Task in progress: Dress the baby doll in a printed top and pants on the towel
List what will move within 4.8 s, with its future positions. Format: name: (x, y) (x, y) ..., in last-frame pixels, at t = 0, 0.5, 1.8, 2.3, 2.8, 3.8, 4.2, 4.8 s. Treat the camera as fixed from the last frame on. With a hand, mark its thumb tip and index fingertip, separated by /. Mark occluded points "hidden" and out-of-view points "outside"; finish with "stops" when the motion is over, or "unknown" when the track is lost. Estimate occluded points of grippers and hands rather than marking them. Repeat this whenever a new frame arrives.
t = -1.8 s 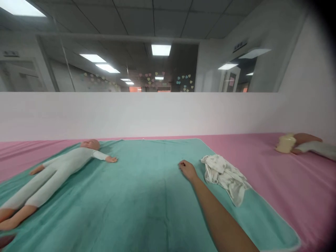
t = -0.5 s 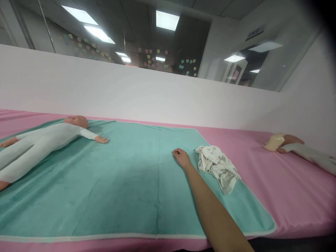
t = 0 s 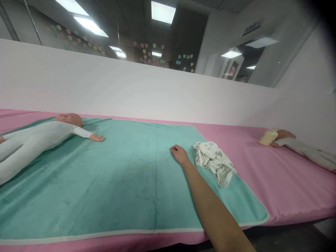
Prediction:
white printed baby top: (211, 157) (222, 157) (150, 121) (143, 150) (141, 172) (144, 185) (147, 168) (142, 164)
right hand: (173, 150)/(171, 150) (199, 154)/(196, 147) (186, 100)/(183, 99) (175, 146)/(179, 146) (193, 147)/(186, 144) (166, 149)/(170, 151) (170, 147)/(170, 144) (169, 146)/(167, 145)

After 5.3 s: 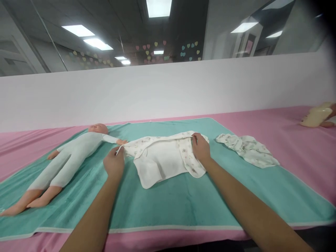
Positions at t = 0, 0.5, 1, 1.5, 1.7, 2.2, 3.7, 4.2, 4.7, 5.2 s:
left hand: (122, 148)/(121, 148) (135, 150)/(129, 140) (141, 153)/(142, 154) (144, 151)/(139, 140) (136, 144)/(132, 139) (130, 142)/(130, 142) (148, 149)/(148, 145) (143, 144)/(144, 147) (135, 148)/(136, 145) (128, 149)/(123, 150)
right hand: (195, 138)/(192, 136) (189, 141)/(191, 131) (187, 146)/(185, 146) (183, 142)/(186, 144) (183, 140)/(186, 144) (184, 140)/(182, 136) (201, 137)/(202, 131) (176, 147)/(177, 150) (162, 155)/(163, 151) (153, 164)/(152, 165)

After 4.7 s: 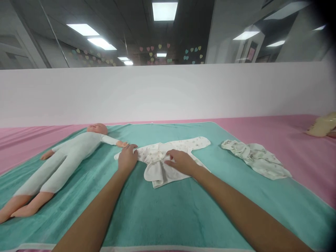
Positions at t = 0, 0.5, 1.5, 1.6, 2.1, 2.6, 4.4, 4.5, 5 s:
white printed baby top: (165, 158) (168, 156) (165, 159) (165, 159) (168, 163) (166, 163) (173, 155) stops
left hand: (136, 151)/(138, 148) (129, 152)/(123, 153) (117, 156)/(115, 148) (118, 154)/(120, 147) (152, 162)/(154, 157) (153, 159)/(154, 155) unknown
right hand: (166, 161)/(166, 156) (156, 171)/(155, 172) (166, 181)/(164, 186) (166, 178)/(166, 187) (184, 145)/(184, 149) (175, 154)/(175, 151) (211, 139)/(211, 136) (208, 138)/(208, 135) (182, 167)/(180, 159)

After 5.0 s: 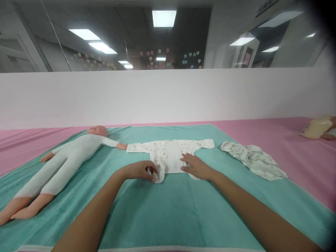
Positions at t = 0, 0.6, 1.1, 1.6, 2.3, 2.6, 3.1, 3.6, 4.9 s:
left hand: (154, 180)/(157, 175) (154, 169)/(161, 166) (141, 155)/(142, 153) (147, 156)/(146, 156) (147, 158)/(146, 157) (151, 159)/(150, 158) (148, 153)/(145, 156) (141, 152)/(140, 150) (166, 176)/(164, 180)
right hand: (182, 169)/(179, 161) (178, 170)/(176, 173) (183, 166)/(180, 163) (199, 150)/(198, 147) (199, 156)/(198, 152) (193, 151)/(194, 149) (177, 142)/(179, 145) (190, 141)/(192, 144) (204, 164)/(203, 161)

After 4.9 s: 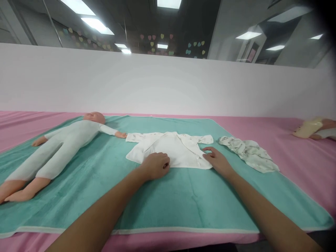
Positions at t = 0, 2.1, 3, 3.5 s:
left hand: (167, 165)/(165, 169) (166, 155)/(166, 151) (167, 158)/(169, 154) (167, 160)/(168, 155)
right hand: (204, 155)/(203, 153) (211, 140)/(214, 140) (211, 139)/(211, 133) unknown

